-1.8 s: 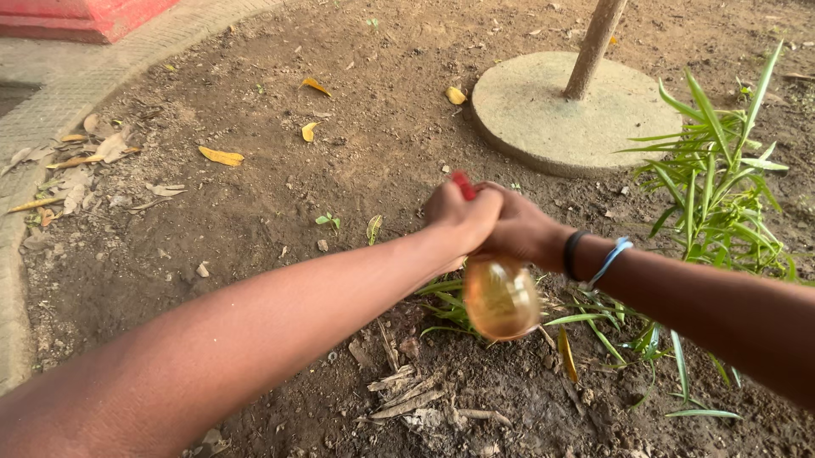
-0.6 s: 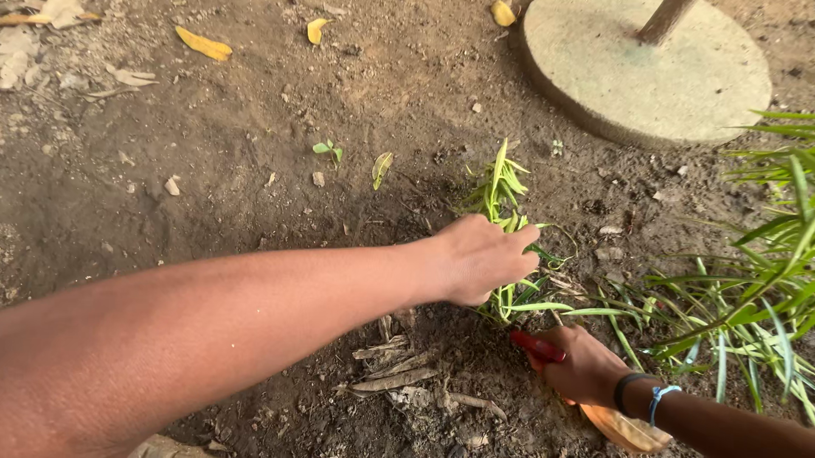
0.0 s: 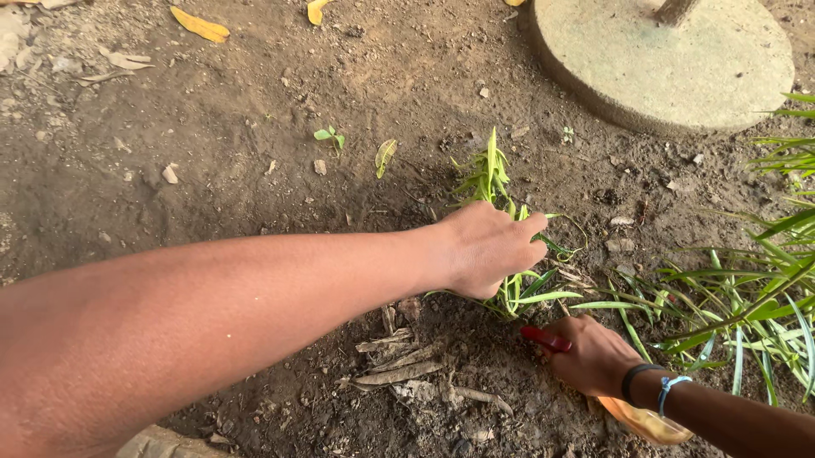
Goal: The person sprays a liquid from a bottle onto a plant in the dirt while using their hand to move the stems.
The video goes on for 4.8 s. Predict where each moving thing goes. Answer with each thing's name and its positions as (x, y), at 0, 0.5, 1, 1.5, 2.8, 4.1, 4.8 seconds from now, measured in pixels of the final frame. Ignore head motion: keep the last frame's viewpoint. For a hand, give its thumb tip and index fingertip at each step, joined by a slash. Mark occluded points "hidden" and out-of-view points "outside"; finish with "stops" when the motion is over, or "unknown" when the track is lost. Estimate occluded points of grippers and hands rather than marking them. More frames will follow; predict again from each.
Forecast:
amber spray bottle with red nozzle: (621, 403) (623, 393) (619, 378) (615, 367) (628, 348) (623, 354) (531, 261)
short green leafy plant: (507, 219) (512, 217) (512, 215) (512, 214) (512, 219) (513, 241) (575, 355)
left hand: (488, 274)/(511, 250) (487, 272)/(511, 248) (492, 272)/(513, 250) (488, 270)/(513, 247) (490, 274)/(515, 241) (480, 279)/(514, 244) (604, 244)/(582, 150)
right hand: (562, 354)/(539, 339) (562, 341)/(549, 331) (555, 324)/(533, 316) (550, 318)/(525, 306) (532, 331)/(529, 334) (568, 300)/(564, 306) (573, 163)/(579, 149)

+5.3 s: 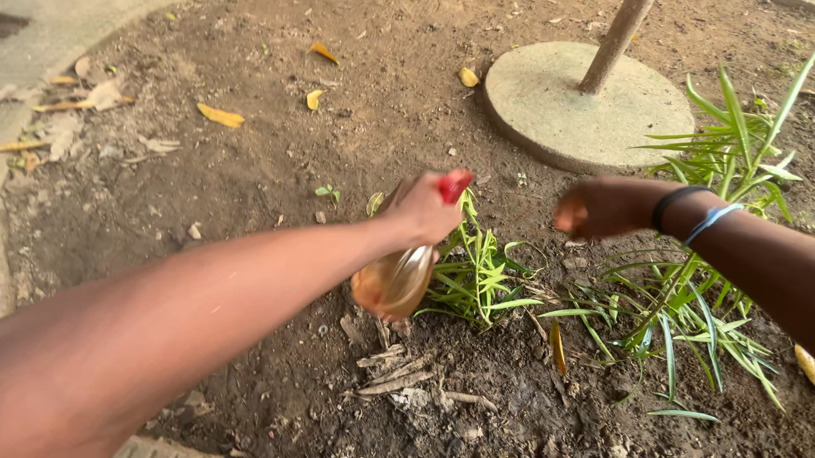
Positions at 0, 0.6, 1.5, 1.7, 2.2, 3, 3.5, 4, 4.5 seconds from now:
amber spray bottle with red nozzle: (401, 265) (368, 308) (373, 302) (394, 303) (400, 289) (509, 229) (692, 155) outside (807, 270)
left hand: (445, 213)/(462, 192) (424, 272)/(437, 270) (430, 267)/(430, 270) (454, 268)/(458, 263) (472, 250)/(483, 245) (555, 169)/(541, 161) outside/(787, 29) (709, 99)/(678, 83) (600, 178)/(593, 162)
right hand: (563, 238)/(556, 230) (611, 247)/(606, 250) (621, 250)/(615, 253) (620, 246)/(619, 249) (595, 154)/(583, 164) (622, 235)/(601, 215) (710, 77)/(704, 67) outside outside

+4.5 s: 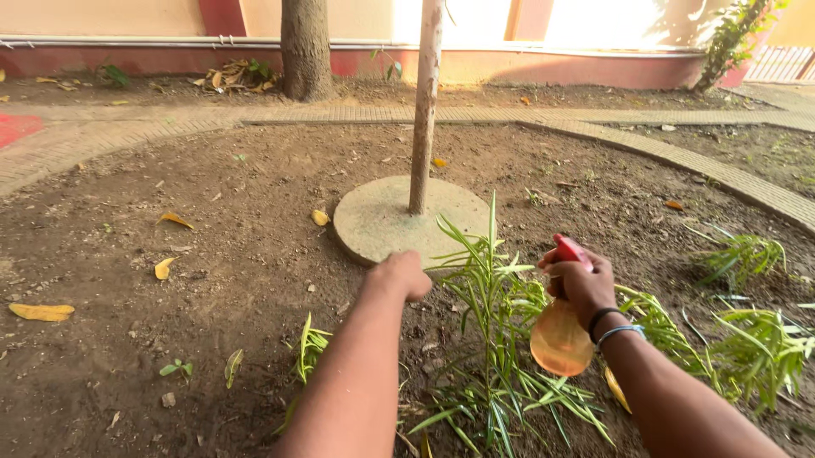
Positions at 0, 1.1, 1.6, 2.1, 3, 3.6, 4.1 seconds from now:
amber spray bottle with red nozzle: (563, 323) (546, 336) (536, 339) (573, 344) (553, 314) (554, 322) (569, 330)
left hand: (411, 286)/(409, 272) (498, 249)/(465, 242) (491, 242)/(479, 244) (479, 241)/(476, 246) (481, 242)/(482, 232) stops
right hand: (554, 271)/(549, 258) (519, 267)/(509, 266) (510, 270)/(503, 266) (539, 269)/(528, 268) (542, 252)/(529, 244) (538, 267)/(522, 258) (535, 264)/(522, 253)

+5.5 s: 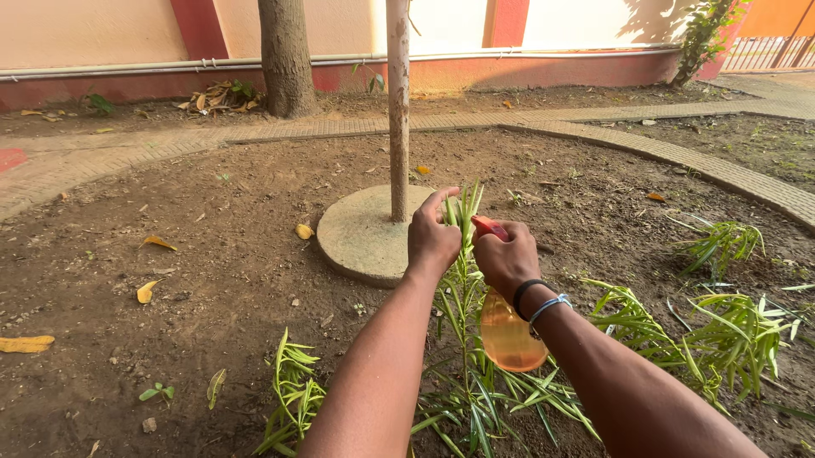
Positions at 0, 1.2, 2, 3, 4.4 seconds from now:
amber spray bottle with red nozzle: (509, 317) (544, 322) (524, 312) (533, 309) (548, 330)
left hand: (446, 233)/(452, 189) (451, 202)/(452, 187) (457, 208)/(460, 197) (454, 214)/(462, 202) (426, 209)/(414, 198)
right hand: (485, 240)/(475, 241) (497, 255)/(483, 259) (495, 254)/(482, 239) (519, 255)/(507, 240) (513, 271)/(512, 261)

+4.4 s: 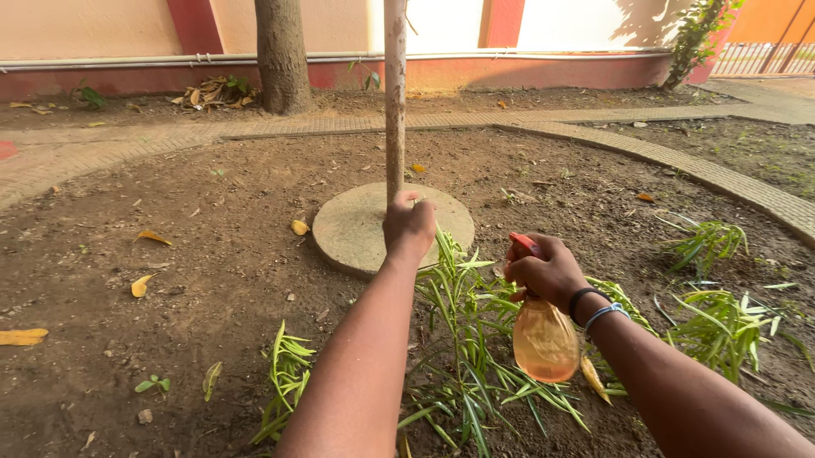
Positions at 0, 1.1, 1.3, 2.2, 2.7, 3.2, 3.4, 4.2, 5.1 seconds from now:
amber spray bottle with red nozzle: (544, 327) (497, 314) (493, 321) (477, 340) (500, 334) (484, 332) (475, 334) (454, 272) (388, 267)
tall green leafy plant: (456, 308) (466, 303) (461, 308) (453, 326) (456, 317) (455, 320) (454, 322) (467, 331) (461, 308)
left hand: (425, 207)/(414, 196) (432, 268)/(432, 278) (428, 264)/(428, 270) (417, 261)/(429, 258) (402, 256)/(416, 257) (406, 251)/(420, 249) (411, 253)/(425, 251) (436, 246)/(445, 220) (412, 214)/(412, 211)
right hand: (511, 269)/(509, 259) (488, 242)/(480, 247) (463, 260)/(458, 260) (425, 291)/(407, 277) (449, 278)/(442, 278) (429, 285)/(423, 281) (415, 272)/(413, 280) (440, 216)/(461, 203) (464, 212)/(461, 221)

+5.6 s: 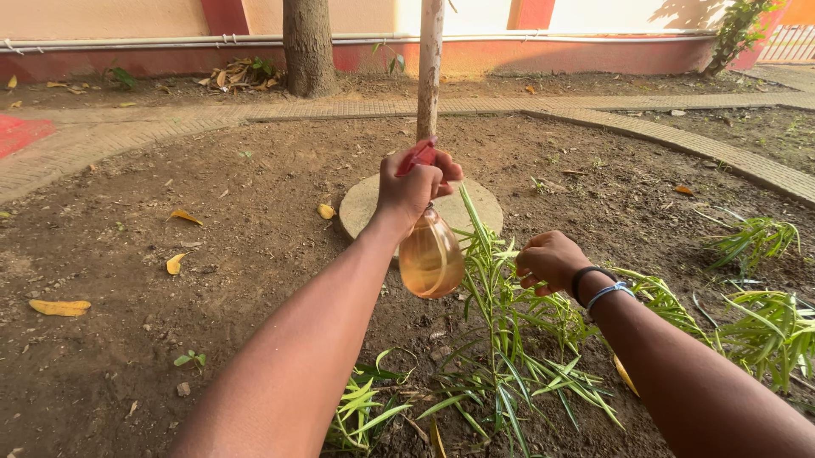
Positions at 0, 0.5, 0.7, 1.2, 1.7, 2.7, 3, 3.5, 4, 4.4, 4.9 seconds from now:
amber spray bottle with red nozzle: (429, 240) (394, 295) (406, 295) (421, 297) (419, 296) (421, 294) (421, 292) (422, 289) stops
left hand: (435, 178)/(449, 166) (417, 238)/(428, 242) (435, 238)/(442, 249) (440, 238)/(446, 247) (434, 231)/(442, 243) (440, 233)/(450, 240) (436, 230)/(448, 236) (438, 228)/(446, 236) (431, 215)/(440, 227) (433, 209)/(444, 214) (429, 216)/(441, 227)
right hand: (520, 262)/(518, 268) (517, 269)/(521, 277) (522, 270)/(528, 280) (522, 275)/(530, 285) (521, 277)/(528, 291) (524, 277)/(529, 284) (524, 278)/(528, 285) (519, 283)/(522, 256) (519, 285)/(518, 250) (515, 287)/(517, 246) (515, 291)/(516, 248)

